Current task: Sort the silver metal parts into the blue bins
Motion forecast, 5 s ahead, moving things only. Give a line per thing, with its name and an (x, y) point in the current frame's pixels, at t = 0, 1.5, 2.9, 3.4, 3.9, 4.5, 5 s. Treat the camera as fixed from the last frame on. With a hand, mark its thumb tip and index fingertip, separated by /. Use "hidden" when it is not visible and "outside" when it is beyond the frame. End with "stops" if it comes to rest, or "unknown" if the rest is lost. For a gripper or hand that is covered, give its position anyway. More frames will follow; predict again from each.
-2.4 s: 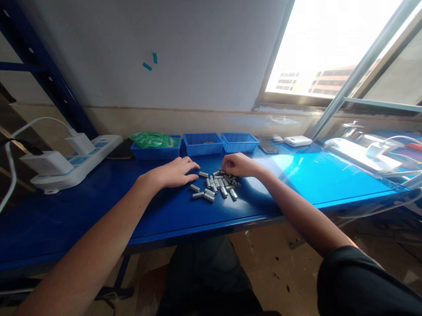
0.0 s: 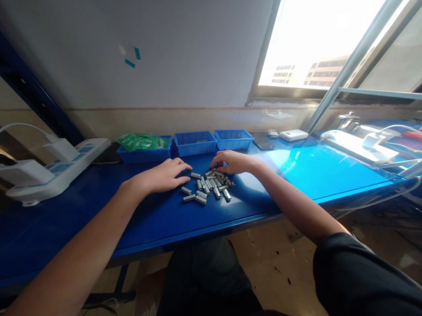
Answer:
handful of small metal screws: hidden hidden hidden (231, 185) (225, 179) (208, 171) (218, 169)
left hand: (191, 180)/(192, 171) (190, 180)/(192, 172) (190, 181)/(192, 172) (191, 181)/(193, 172) (191, 181)/(192, 172) (206, 173)/(207, 174) (214, 165)/(214, 167)
right hand: (218, 173)/(211, 172) (221, 144)/(221, 136) (226, 178)/(219, 178) (229, 150)/(230, 145) (224, 182)/(220, 177) (209, 168)/(211, 167) (215, 161)/(216, 163)

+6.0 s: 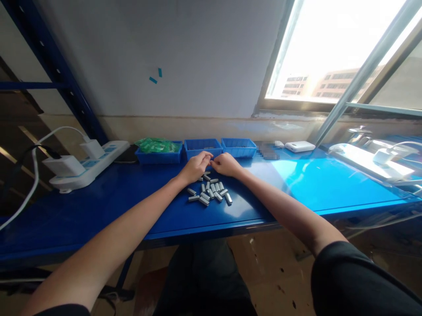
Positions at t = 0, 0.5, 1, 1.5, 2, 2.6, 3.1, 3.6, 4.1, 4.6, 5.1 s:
handful of small metal screws: (239, 158) (246, 151) hidden hidden hidden hidden hidden hidden hidden hidden hidden
left hand: (209, 157)/(213, 157) (213, 160)/(215, 161) (214, 166)/(216, 165) (213, 167)/(215, 168) (212, 167)/(214, 168) (205, 163)/(207, 163) (207, 164)/(210, 165) (209, 166)/(211, 166) stops
right hand: (212, 163)/(218, 170) (250, 138)/(248, 143) (228, 141)/(222, 144) (228, 161)/(227, 153) (240, 128)/(236, 129) (211, 176)/(207, 177) (244, 125)/(237, 120) (224, 180)/(219, 174) (226, 177)/(220, 179) (216, 176)/(214, 176) (234, 157)/(235, 153)

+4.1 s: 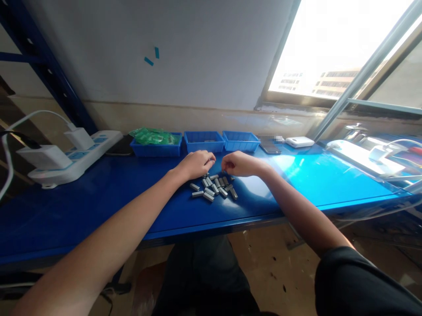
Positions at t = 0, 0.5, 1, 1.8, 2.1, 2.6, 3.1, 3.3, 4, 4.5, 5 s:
silver metal cylinder: hidden hidden hidden (207, 168) (206, 165) (214, 129) hidden hidden hidden hidden hidden
silver metal cylinder: hidden hidden hidden (200, 166) (200, 166) (201, 166) (197, 129) (210, 112) hidden hidden hidden
left hand: (213, 162)/(214, 162) (212, 162)/(213, 163) (213, 162)/(214, 163) (193, 159)/(194, 159) (193, 166)/(196, 161) (201, 164)/(200, 164) (196, 132)/(194, 131) (206, 153)/(204, 148) (218, 178)/(216, 164) (242, 193)/(245, 180) (239, 193)/(244, 183)
right hand: (230, 171)/(223, 173) (219, 170)/(217, 170) (238, 151)/(239, 147) (226, 138)/(225, 135) (204, 172)/(199, 166) (215, 125)/(216, 118) (204, 129)/(198, 127) (214, 121)/(208, 118) (208, 144)/(214, 138) (210, 146)/(215, 142) (211, 147)/(215, 142)

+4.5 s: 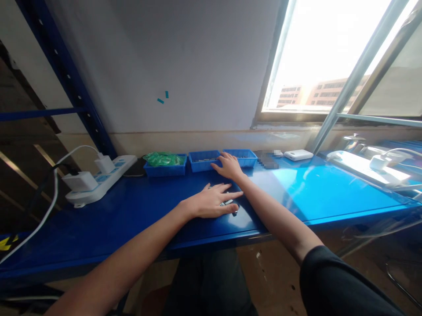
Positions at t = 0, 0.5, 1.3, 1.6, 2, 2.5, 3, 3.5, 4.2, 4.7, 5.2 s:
silver metal cylinder: (235, 212) (235, 205) (225, 196) stops
silver metal cylinder: hidden hidden hidden hidden hidden hidden hidden (200, 188) (213, 145) hidden hidden
left hand: (238, 207)/(243, 195) (238, 207)/(243, 198) (209, 181)/(211, 176) (206, 184)/(206, 182) (199, 171)/(197, 172) (200, 192)/(198, 186) (199, 168)/(196, 171) (201, 186)/(201, 185) (200, 176)/(201, 171) (206, 190)/(205, 187) (201, 172)/(200, 167)
right hand: (212, 164)/(216, 160) (213, 165)/(216, 160) (214, 167)/(217, 161) (209, 163)/(208, 162) (200, 175)/(197, 170) (215, 160)/(214, 158) (199, 169)/(198, 166) (206, 173)/(205, 169) (214, 149)/(213, 147) (207, 173)/(206, 171) (205, 164)/(206, 163)

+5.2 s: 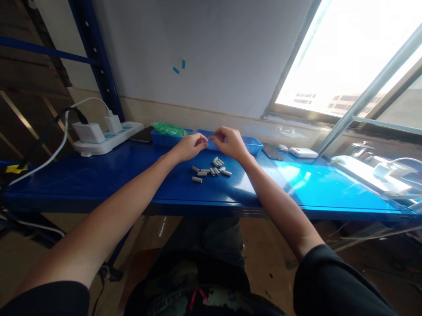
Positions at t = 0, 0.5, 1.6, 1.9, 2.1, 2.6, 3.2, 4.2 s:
silver metal cylinder: hidden hidden hidden hidden hidden (198, 169) (199, 155) hidden
left hand: (206, 145)/(206, 142) (208, 162)/(208, 159) (211, 165)/(211, 162) (207, 159)/(206, 158) (206, 148)/(204, 148) (195, 170)/(194, 168) (199, 158)/(196, 155) (203, 146)/(200, 148)
right hand: (212, 137)/(214, 137) (218, 142)/(220, 138) (225, 135)/(226, 133) (210, 160)/(211, 158) (206, 150)/(207, 149) (221, 132)/(225, 131) (201, 156)/(202, 153) (206, 150)/(205, 148)

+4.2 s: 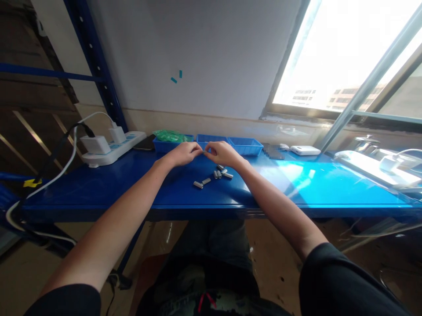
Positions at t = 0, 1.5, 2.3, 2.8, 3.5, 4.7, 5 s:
left hand: (203, 151)/(201, 153) (203, 168)/(199, 166) (217, 180)/(217, 175) (205, 147)/(195, 142) (219, 178)/(215, 175) (218, 172)/(220, 170) (215, 156)/(211, 155)
right hand: (206, 154)/(206, 153) (218, 138)/(218, 133) (217, 141)/(219, 141) (203, 151)/(199, 148) (228, 141)/(230, 136) (227, 137)/(230, 132) (219, 142)/(217, 142)

